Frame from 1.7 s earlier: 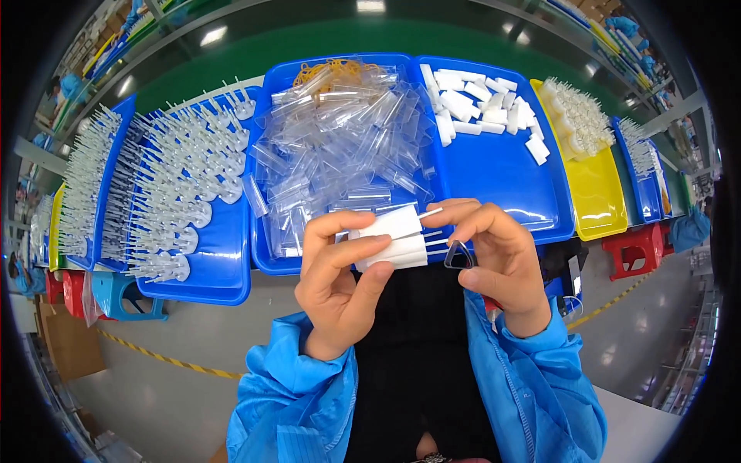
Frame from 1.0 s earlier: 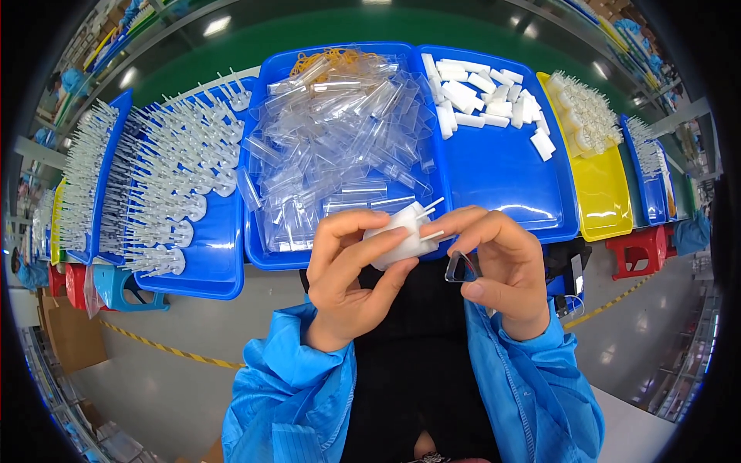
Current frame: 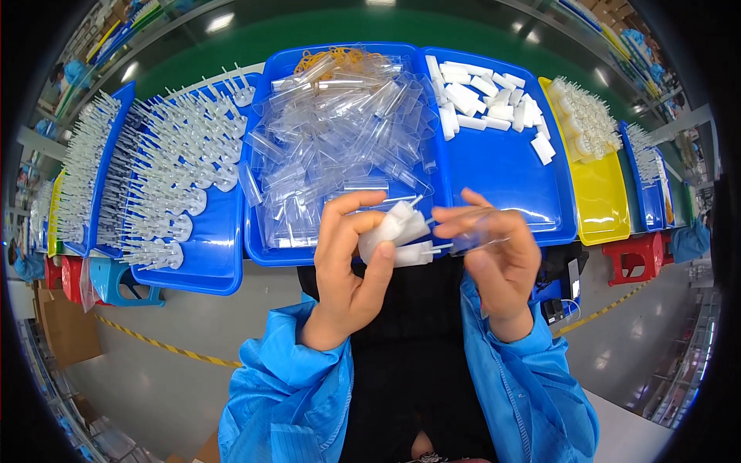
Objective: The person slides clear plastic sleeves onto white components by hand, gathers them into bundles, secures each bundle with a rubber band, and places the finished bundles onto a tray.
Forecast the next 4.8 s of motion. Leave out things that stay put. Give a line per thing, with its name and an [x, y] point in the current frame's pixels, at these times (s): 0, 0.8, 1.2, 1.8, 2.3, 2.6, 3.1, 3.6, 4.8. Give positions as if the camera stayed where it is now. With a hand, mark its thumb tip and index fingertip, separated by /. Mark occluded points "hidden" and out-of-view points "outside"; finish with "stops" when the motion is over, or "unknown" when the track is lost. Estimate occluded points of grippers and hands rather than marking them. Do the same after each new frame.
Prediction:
bunch of white pinned components: [398, 235] [395, 241] [395, 243] [396, 246] [397, 249] [399, 252] [390, 250] [400, 251] [419, 237]
clear plastic sleeve: [477, 237] [473, 222] [457, 234] [453, 231] [451, 231] [447, 230] [438, 232] [437, 233] [433, 222]
left hand: [394, 243]/[389, 222] [403, 256]/[398, 223] [404, 255]/[402, 222] [408, 260]/[409, 231] [406, 259]/[414, 233] [410, 261]/[407, 236] [403, 260]/[397, 234] [413, 263]/[405, 243] [423, 267]/[408, 238]
right hand: [465, 255]/[463, 217] [489, 222]/[488, 195] [473, 236]/[475, 208] [473, 232]/[475, 207] [465, 232]/[470, 206] [456, 228]/[461, 204] [450, 230]/[454, 204] [444, 234]/[443, 208] [396, 277]/[435, 180]

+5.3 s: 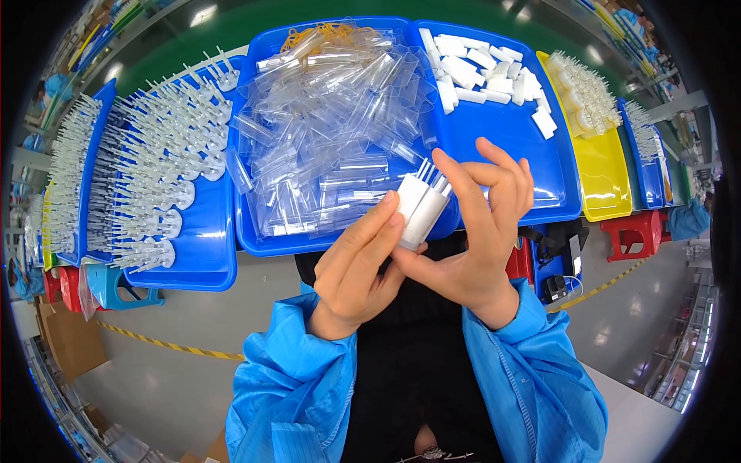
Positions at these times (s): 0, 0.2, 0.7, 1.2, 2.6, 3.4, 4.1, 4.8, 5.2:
bunch of white pinned components: [418, 210] [412, 202] [392, 195] [379, 191] [360, 217] [351, 220] [363, 225] stops
clear plastic sleeve: [427, 210] [422, 203] [402, 200] [394, 200] [366, 229] [375, 237] hidden hidden hidden
clear plastic sleeve: hidden hidden hidden hidden [427, 236] [426, 244] [433, 223] [432, 218] [421, 212]
left hand: [417, 242]/[402, 210] [407, 232]/[392, 207] [394, 226]/[378, 205] [371, 222]/[359, 199] [383, 236]/[350, 202] [367, 233]/[352, 205] [386, 240]/[376, 213] stops
right hand: [399, 241]/[435, 158] [394, 228]/[432, 149] [381, 227]/[407, 156] [373, 228]/[403, 156] [415, 263]/[417, 227] [409, 267]/[409, 239] [430, 230]/[434, 201] [422, 228]/[427, 199] [406, 224]/[410, 186]

